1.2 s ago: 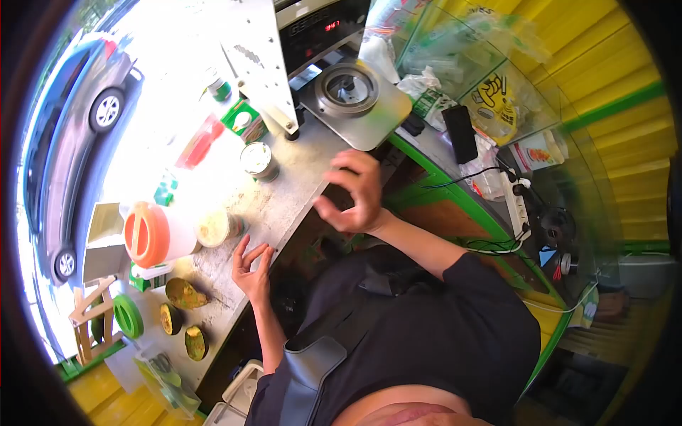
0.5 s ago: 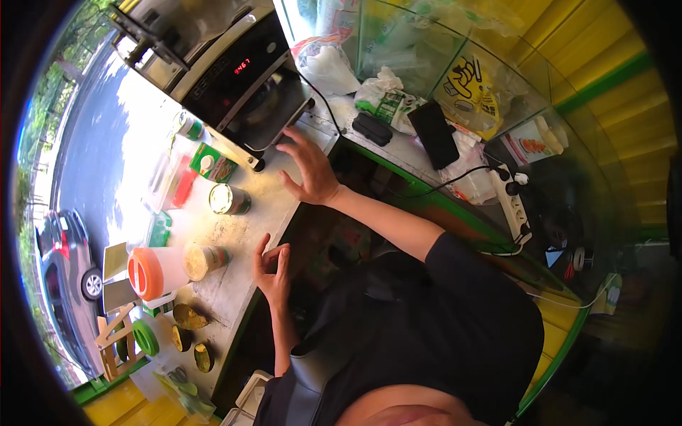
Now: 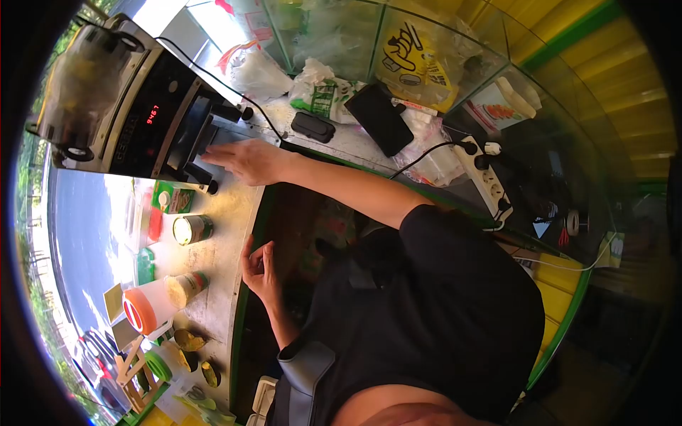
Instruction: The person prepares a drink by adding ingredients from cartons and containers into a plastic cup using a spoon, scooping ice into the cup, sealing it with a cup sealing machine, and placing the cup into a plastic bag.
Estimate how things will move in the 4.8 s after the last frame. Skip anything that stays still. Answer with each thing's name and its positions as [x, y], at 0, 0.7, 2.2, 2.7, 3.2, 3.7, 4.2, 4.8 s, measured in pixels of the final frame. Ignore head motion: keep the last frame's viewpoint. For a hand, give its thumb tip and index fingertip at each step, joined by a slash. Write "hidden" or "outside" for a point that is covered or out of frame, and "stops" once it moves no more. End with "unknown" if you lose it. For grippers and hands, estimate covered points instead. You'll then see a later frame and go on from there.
clear plastic bag: hidden hidden [419, 123] [368, 174] [244, 261] [212, 336] [207, 337] [196, 342]
left hand: [267, 247]/[250, 235] [341, 196]/[331, 177] [341, 204]/[333, 190] [379, 213]/[336, 156] [243, 281]/[245, 272] [210, 328]/[205, 322] [206, 334]/[198, 331] [202, 343]/[192, 338]
right hand: [229, 176]/[216, 162] [421, 130]/[416, 115] [423, 111]/[424, 81] [361, 156]/[360, 137] [216, 211]/[208, 192] [205, 332]/[184, 316] [198, 335]/[178, 314] [185, 331]/[165, 330]

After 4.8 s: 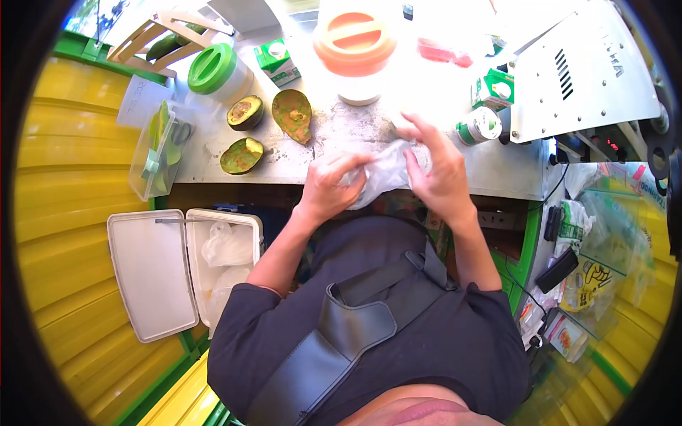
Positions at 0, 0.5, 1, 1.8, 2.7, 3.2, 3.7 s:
sealed plastic drink cup: [408, 113] [408, 113] [408, 113] [408, 111] [409, 117] [392, 115] [392, 121]
clear plastic bag: [382, 173] [367, 175] [383, 146] [374, 140] [378, 129] [373, 127] [379, 126]
left hand: [363, 172]/[372, 157] [360, 162]/[360, 152] [362, 139]/[358, 143] [342, 145]/[355, 126] [386, 134]/[384, 102] [409, 150]/[396, 112] [410, 151]/[405, 118]
right hand: [405, 157]/[404, 123] [366, 173]/[383, 132] [421, 146]/[414, 139] [413, 138]/[402, 76] [408, 136]/[420, 75] [388, 144]/[396, 86] [418, 118]/[421, 96]

